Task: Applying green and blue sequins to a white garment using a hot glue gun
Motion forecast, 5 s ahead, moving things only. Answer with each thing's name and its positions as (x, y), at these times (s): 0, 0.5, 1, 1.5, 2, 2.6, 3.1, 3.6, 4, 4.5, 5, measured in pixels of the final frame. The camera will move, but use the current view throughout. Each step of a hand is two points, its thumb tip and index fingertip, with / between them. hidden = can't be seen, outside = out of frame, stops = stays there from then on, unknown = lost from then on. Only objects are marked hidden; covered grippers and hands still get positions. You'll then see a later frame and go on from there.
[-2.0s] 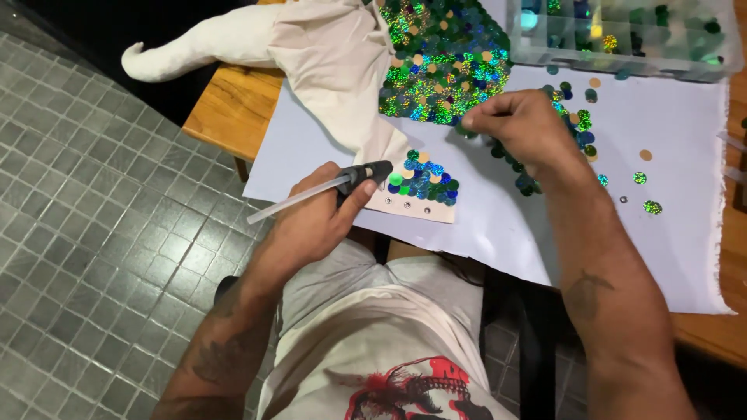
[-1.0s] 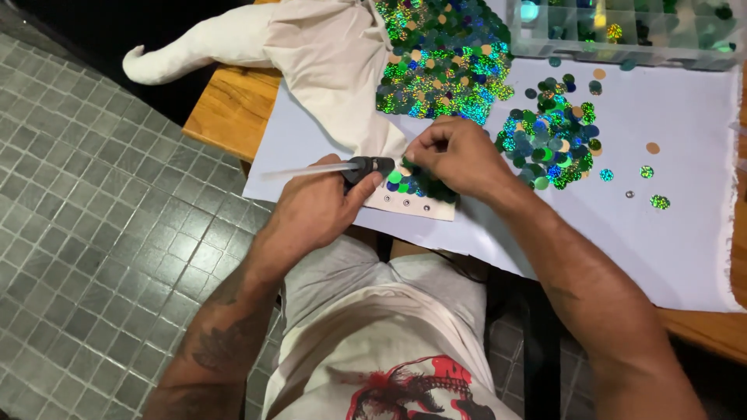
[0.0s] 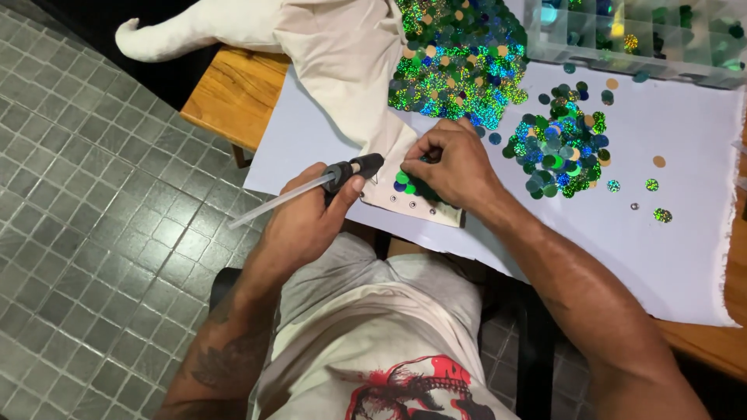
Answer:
black hot glue gun: (345, 171) (349, 169) (360, 169) (378, 162) (382, 162) (359, 169) (358, 162) (367, 158) (373, 159) (382, 151) (381, 151)
blue sequin: hidden hidden (524, 120) (437, 159) (423, 153) (408, 161) (407, 160) (412, 161) (412, 161) hidden hidden
green sequin: hidden hidden hidden hidden hidden hidden hidden (560, 105) (561, 94) (423, 146) (416, 147)
left hand: (360, 174)/(332, 198) (360, 179)/(335, 195) (370, 181)/(337, 194) (396, 167)/(359, 180) (404, 164)/(362, 178) (374, 176)/(342, 192) (372, 168)/(342, 185) (379, 169)/(345, 184) (387, 169)/(352, 180) (401, 152)/(362, 170) (400, 154)/(360, 170)
right hand: (406, 169)/(411, 158) (530, 101)/(531, 96) (535, 116)/(532, 121) (436, 156)/(436, 145) (423, 154)/(420, 148) (412, 158)/(413, 160) (407, 162)/(412, 156) (563, 105)/(573, 102) (567, 90)/(572, 97) (430, 147)/(426, 139) (422, 148)/(420, 146)

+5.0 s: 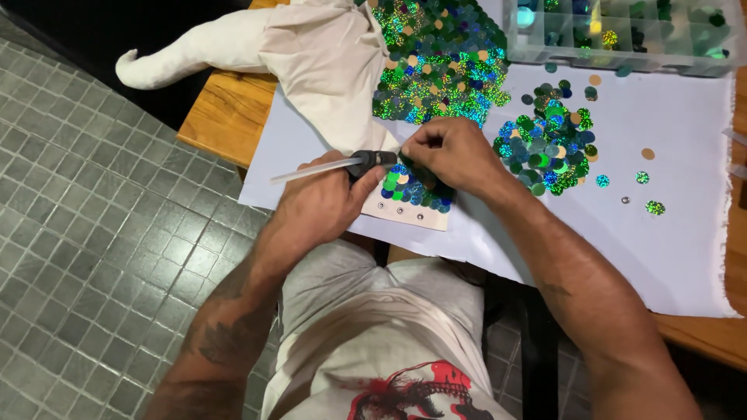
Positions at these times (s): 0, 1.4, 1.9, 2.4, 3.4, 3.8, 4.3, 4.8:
black hot glue gun: (366, 160) (331, 171) (333, 151) (329, 159) (383, 157) (385, 160) (386, 161) (353, 165)
green sequin: (403, 154) (395, 159) (411, 170) (411, 170) (411, 170) (411, 170) hidden hidden
teal sequin: hidden hidden hidden hidden (446, 115) (441, 142) (427, 159) (402, 164)
left hand: (383, 162)/(348, 179) (340, 179)/(332, 177) (345, 154)/(345, 134) (335, 168)/(332, 153) (401, 164)/(366, 180) (394, 166)/(364, 187) (403, 168)/(363, 192) (366, 168)/(345, 188)
right hand: (408, 155)/(406, 153) (395, 160)/(405, 153) (417, 235)/(411, 188) (493, 171)/(492, 162) (451, 113)/(449, 118) (448, 139)/(444, 139) (436, 157)/(433, 158) (411, 162)/(410, 162)

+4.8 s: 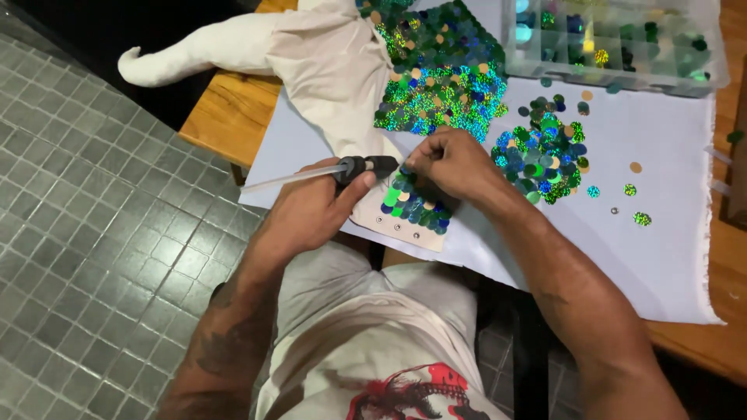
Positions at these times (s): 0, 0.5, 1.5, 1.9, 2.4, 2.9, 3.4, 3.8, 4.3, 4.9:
black hot glue gun: (358, 167) (344, 163) (341, 158) (349, 153) (345, 160) (309, 157) (312, 146) (329, 154) (328, 186) (327, 196)
left hand: (371, 170)/(349, 189) (352, 166)/(332, 186) (344, 163)/(354, 160) (357, 156)/(355, 180) (361, 159)/(347, 174) (297, 156)/(326, 180) (309, 142)/(327, 171) (325, 148)/(350, 175) (327, 192)/(345, 207) (324, 204)/(345, 205)
right hand: (413, 167)/(411, 167) (407, 170)/(414, 167) (429, 172)/(409, 173) (423, 206)/(413, 197) (395, 256)/(392, 199) (410, 223)/(408, 177) (391, 234)/(386, 202) (394, 242)/(392, 203) (491, 159)/(497, 155) (457, 152)/(462, 147)

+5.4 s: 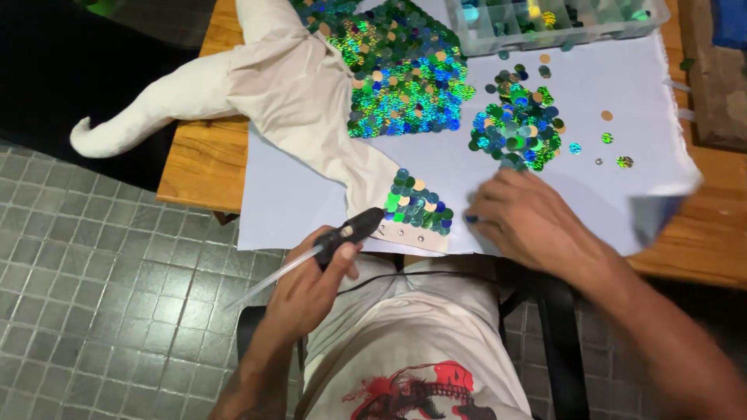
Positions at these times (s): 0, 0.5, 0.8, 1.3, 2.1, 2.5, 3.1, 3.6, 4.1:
black hot glue gun: (341, 236) (337, 231) (341, 234) (352, 231) (360, 230) (335, 233) (334, 232) (332, 232) (339, 228)
dark blue-green sequin: (470, 217) (475, 252) (433, 188) (403, 173) (391, 205) (382, 215) stops
left hand: (350, 243)/(355, 258) (344, 241)/(335, 253) (351, 240)/(339, 252) (364, 237)/(341, 255) (377, 233)/(348, 255) (347, 237)/(330, 256) (344, 235)/(329, 258) (341, 240)/(326, 258) (348, 236)/(330, 255)
right hand: (473, 229)/(474, 218) (480, 253)/(479, 250) (442, 185)/(438, 177) (404, 168)/(402, 166) (392, 197)/(394, 195) (385, 206)/(386, 202) (381, 211)/(386, 200) (493, 124)/(490, 123) (498, 126)/(503, 130)

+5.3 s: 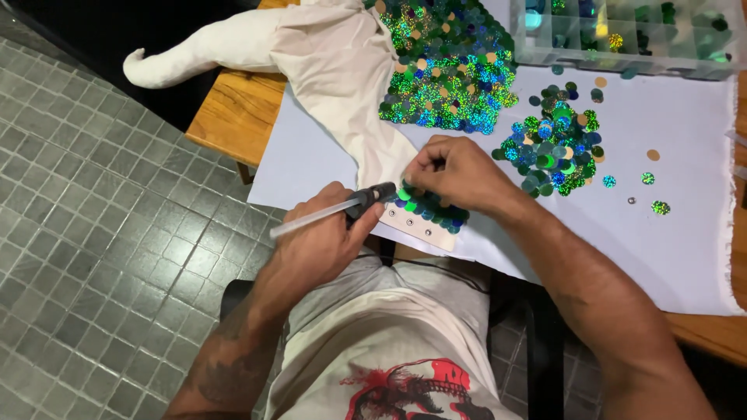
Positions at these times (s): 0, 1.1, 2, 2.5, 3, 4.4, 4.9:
black hot glue gun: (368, 197) (345, 197) (353, 196) (362, 187) (377, 187) (348, 192) (353, 193)
gold sequin: hidden hidden (530, 158) (475, 141) (415, 174) (401, 177) (404, 180)
left hand: (384, 205)/(352, 217) (353, 206)/(333, 220) (361, 205)/(338, 221) (372, 195)/(344, 212) (388, 193)/(355, 209) (360, 202)/(333, 217) (362, 204)/(338, 218)
right hand: (409, 183)/(408, 180) (477, 138)/(478, 132) (534, 159)/(535, 152) (480, 138)/(481, 131) (418, 166)/(416, 164) (401, 176)/(411, 167) (531, 130)/(540, 126)

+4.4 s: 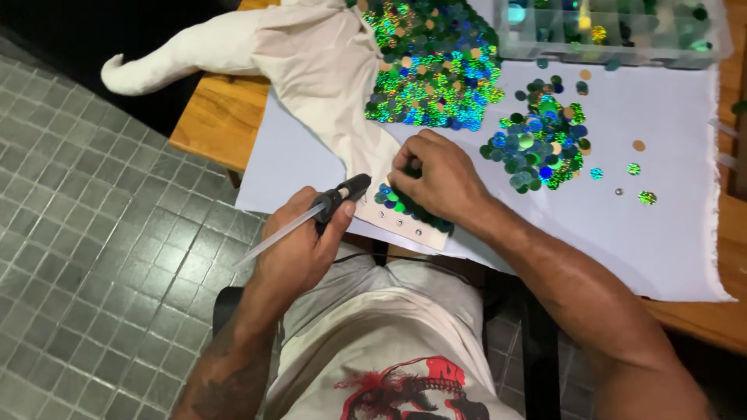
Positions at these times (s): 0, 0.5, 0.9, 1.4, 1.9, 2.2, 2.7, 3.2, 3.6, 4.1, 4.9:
black hot glue gun: (337, 196) (343, 196) (354, 193) (374, 179) (372, 180) (352, 182) (335, 185) (329, 188) (337, 189) (354, 182) (377, 175)
dark green sequin: hidden (510, 130) (487, 119) (441, 140) (434, 149) (403, 170) (395, 170) (396, 173) (400, 172) (400, 172) hidden
teal sequin: hidden hidden hidden hidden hidden hidden hidden hidden hidden (512, 135) (415, 147)
left hand: (350, 205)/(324, 222) (352, 207)/(329, 222) (362, 206)/(338, 217) (385, 186)/(353, 199) (385, 186)/(352, 201) (365, 187)/(338, 207) (347, 185)/(328, 210) (337, 189)/(319, 213) (344, 199)/(327, 220) (365, 192)/(336, 210) (394, 179)/(359, 193)
right hand: (391, 177)/(401, 167) (518, 125)/(526, 121) (499, 115)/(498, 115) (442, 141)/(442, 138) (430, 145)/(429, 139) (401, 170)/(402, 167) (396, 169)/(397, 166) (394, 176)/(406, 166) (511, 162)/(504, 135) (523, 133)/(513, 128) (423, 149)/(415, 144)

